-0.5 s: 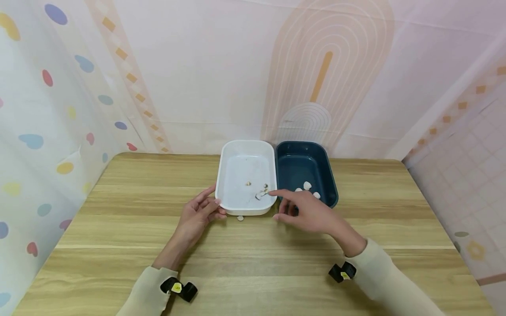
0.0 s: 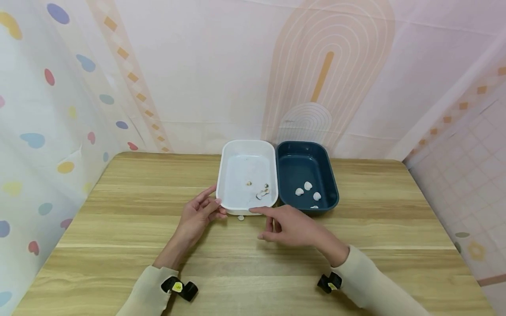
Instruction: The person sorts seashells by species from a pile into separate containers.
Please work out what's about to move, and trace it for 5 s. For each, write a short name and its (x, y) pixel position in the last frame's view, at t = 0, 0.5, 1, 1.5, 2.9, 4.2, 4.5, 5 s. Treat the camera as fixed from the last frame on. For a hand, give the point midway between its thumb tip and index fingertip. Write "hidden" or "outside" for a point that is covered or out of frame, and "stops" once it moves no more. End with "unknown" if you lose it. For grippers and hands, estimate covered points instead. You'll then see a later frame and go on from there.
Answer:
small beige seashell: (241, 218) (241, 219) (242, 225) (244, 228) hidden (246, 245) (245, 242) (246, 233)
right hand: (242, 223) (233, 231) (231, 233) (232, 233) (235, 240) (236, 243) (236, 241) (237, 234)

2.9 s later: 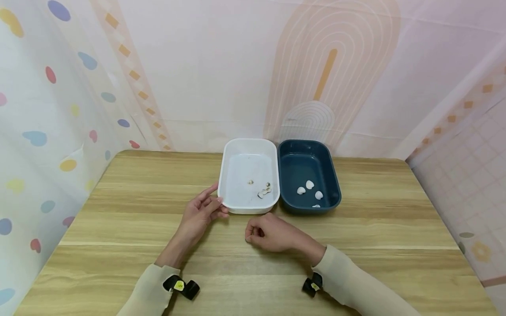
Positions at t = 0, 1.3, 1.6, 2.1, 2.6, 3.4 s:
small beige seashell: hidden (248, 244) (246, 240) (247, 232) (256, 213) (260, 182)
right hand: (237, 239) (237, 242) (237, 240) (239, 233) (246, 215) (251, 185)

